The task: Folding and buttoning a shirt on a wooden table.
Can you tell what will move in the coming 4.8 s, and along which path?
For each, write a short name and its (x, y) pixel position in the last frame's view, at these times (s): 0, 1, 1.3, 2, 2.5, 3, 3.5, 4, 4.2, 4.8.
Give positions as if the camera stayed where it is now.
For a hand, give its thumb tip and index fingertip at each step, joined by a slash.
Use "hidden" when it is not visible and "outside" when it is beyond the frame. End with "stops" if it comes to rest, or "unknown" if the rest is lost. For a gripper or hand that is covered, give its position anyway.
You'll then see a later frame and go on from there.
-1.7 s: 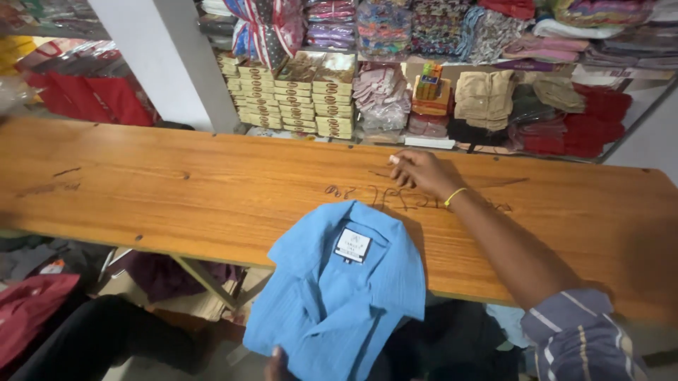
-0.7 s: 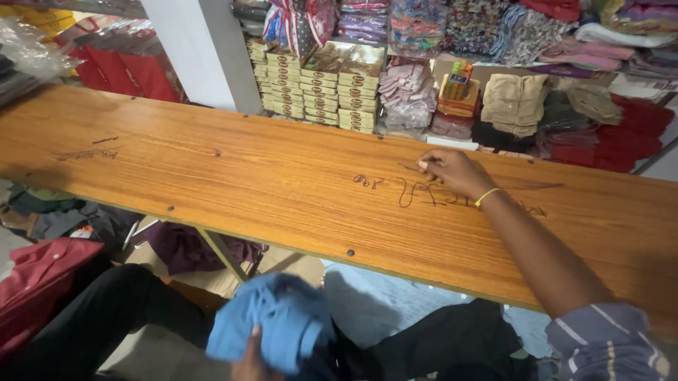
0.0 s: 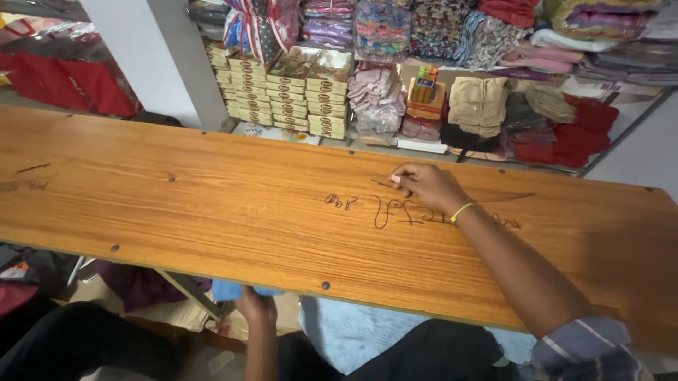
folded medium-blue shirt: (235, 290) (260, 304) stops
pale blue textured button shirt: (366, 328) (366, 328) (366, 328) (366, 328) (366, 328) (384, 323) (368, 344) outside outside (673, 196)
left hand: (243, 274)/(238, 265) (280, 329)/(265, 325) (307, 358)/(288, 331) (303, 361)/(288, 337) (306, 356)/(291, 337) (305, 347)/(289, 333) (315, 343)/(300, 332) outside/(402, 345) outside (454, 68)/(427, 5)
right hand: (395, 180)/(392, 182) (397, 176)/(392, 180) (396, 176)/(393, 181) outside/(442, 377) (330, 332)/(335, 309) (316, 283)/(324, 267) (396, 322)/(400, 295) unknown

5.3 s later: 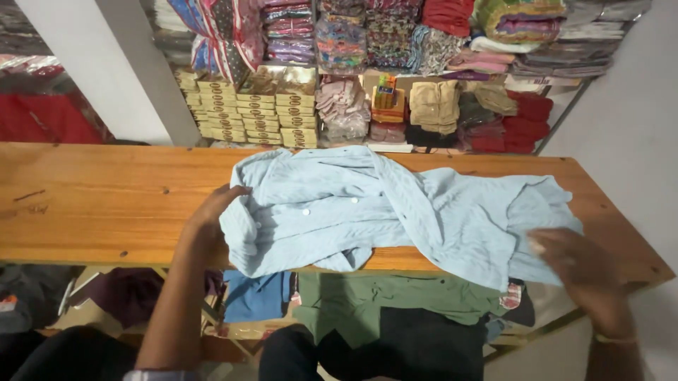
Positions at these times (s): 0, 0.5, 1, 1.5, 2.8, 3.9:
pale blue textured button shirt: (392, 212) (388, 214) (385, 194) (382, 188) (393, 205) (391, 199)
left hand: (247, 188)/(250, 190) (219, 209)/(208, 216) (295, 156)/(300, 142) (266, 120)/(263, 113) (258, 141)/(261, 146) (316, 172)/(315, 150)
right hand: (528, 253)/(528, 240) (560, 251)/(553, 238) (540, 104)/(550, 94) (532, 139)/(544, 123) (581, 152)/(572, 151) (480, 158)/(485, 144)

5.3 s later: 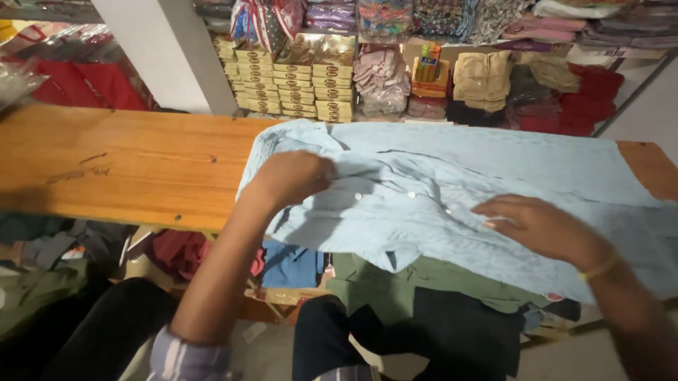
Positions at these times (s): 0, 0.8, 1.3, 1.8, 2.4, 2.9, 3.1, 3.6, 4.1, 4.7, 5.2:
pale blue textured button shirt: (445, 201) (457, 198) (451, 208) (456, 211) (454, 196) (459, 196) (452, 191) (456, 195) (453, 208) (443, 203) (451, 209)
left hand: (330, 183)/(334, 174) (305, 128)/(300, 116) (274, 201)/(275, 184) (300, 173)/(296, 163) (339, 160)/(328, 159) (344, 154)/(332, 158) (344, 155)/(334, 153) (337, 154)/(327, 152) (336, 158)/(328, 154) (346, 156)/(347, 144) (353, 153)/(346, 151)
right hand: (491, 224)/(478, 210) (493, 206)/(480, 184) outside outside (659, 201)/outside (677, 189)/outside (651, 230)/(645, 234) (423, 264)/(422, 253) (396, 369)/(389, 369) (634, 224)/(647, 202) (652, 231)/(650, 210)

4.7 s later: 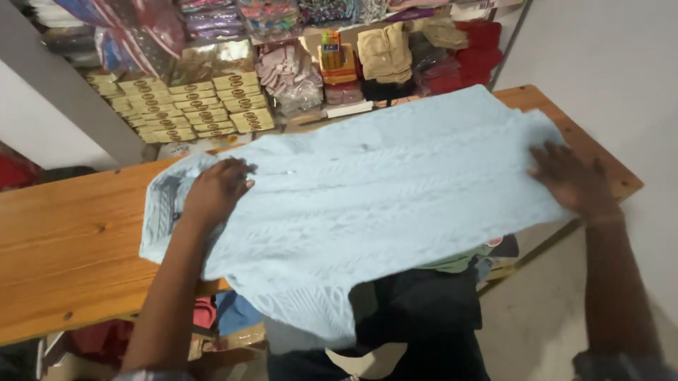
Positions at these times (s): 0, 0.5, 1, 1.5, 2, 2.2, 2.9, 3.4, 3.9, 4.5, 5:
pale blue textured button shirt: (366, 201) (375, 202) (370, 213) (369, 215) (369, 213) (365, 215) (355, 216) (351, 213) (365, 212) (365, 209) (365, 201)
left hand: (252, 184)/(250, 170) (257, 179)/(251, 178) (241, 173)/(228, 154) (252, 183)/(240, 158) (252, 182)/(243, 165) (250, 178)/(245, 165) (240, 168)/(207, 135) (205, 185)/(192, 163) (183, 187)/(183, 184) (171, 183)/(173, 175) (167, 178)/(169, 168)
right hand: (531, 170)/(535, 147) (547, 169)/(542, 150) (314, 176)/(301, 155) (318, 182)/(304, 187) (283, 155)/(280, 148) (268, 160)/(264, 158) (284, 129)/(280, 123) (299, 88)/(294, 67) (310, 141)/(311, 132) (290, 179)/(302, 149) (508, 134)/(506, 118)

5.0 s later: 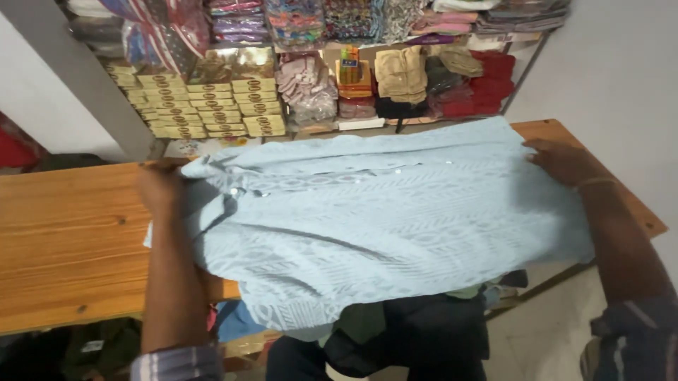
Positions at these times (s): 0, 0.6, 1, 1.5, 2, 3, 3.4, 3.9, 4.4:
pale blue textured button shirt: (376, 212) (383, 220) (376, 220) (386, 208) (386, 209) (378, 209) (373, 216) (371, 211) (367, 231)
left hand: (177, 170)/(181, 160) (239, 204)/(243, 181) (204, 150)/(201, 146) (201, 155)/(198, 160) (243, 148)/(234, 151) (278, 173)/(265, 144) (266, 155)/(252, 123) (251, 143)/(248, 138) (261, 195)/(258, 190)
right hand: (521, 158)/(519, 142) (404, 171)/(400, 160) (419, 145)/(415, 137) (564, 111)/(557, 89) (523, 134)/(509, 128) (476, 134)/(478, 120) (503, 107)/(515, 87) (503, 106)/(502, 106) (388, 233)/(377, 210)

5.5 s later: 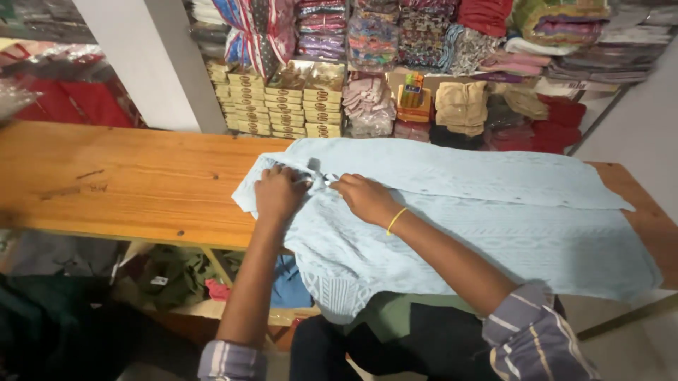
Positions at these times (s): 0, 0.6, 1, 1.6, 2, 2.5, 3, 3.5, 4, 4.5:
pale blue textured button shirt: (440, 217) (449, 223) (443, 226) (435, 223) (424, 222) (430, 233) (422, 223) (432, 219) (435, 222) (429, 216)
left hand: (311, 183)/(294, 178) (286, 171)/(277, 167) (258, 177)/(250, 177) (295, 185)/(285, 182) (290, 190)/(277, 186) (300, 187)/(294, 186) (305, 184)/(297, 179) (309, 184)/(302, 181) (302, 179)/(301, 177) (308, 177)/(295, 182)
right hand: (343, 196)/(333, 188) (437, 206)/(427, 182) outside (650, 246)/(651, 220) (632, 240)/(633, 217) (594, 227)/(594, 223) (446, 180)/(451, 177) (314, 181)/(319, 179) (314, 179)/(313, 180) (315, 176)/(312, 180)

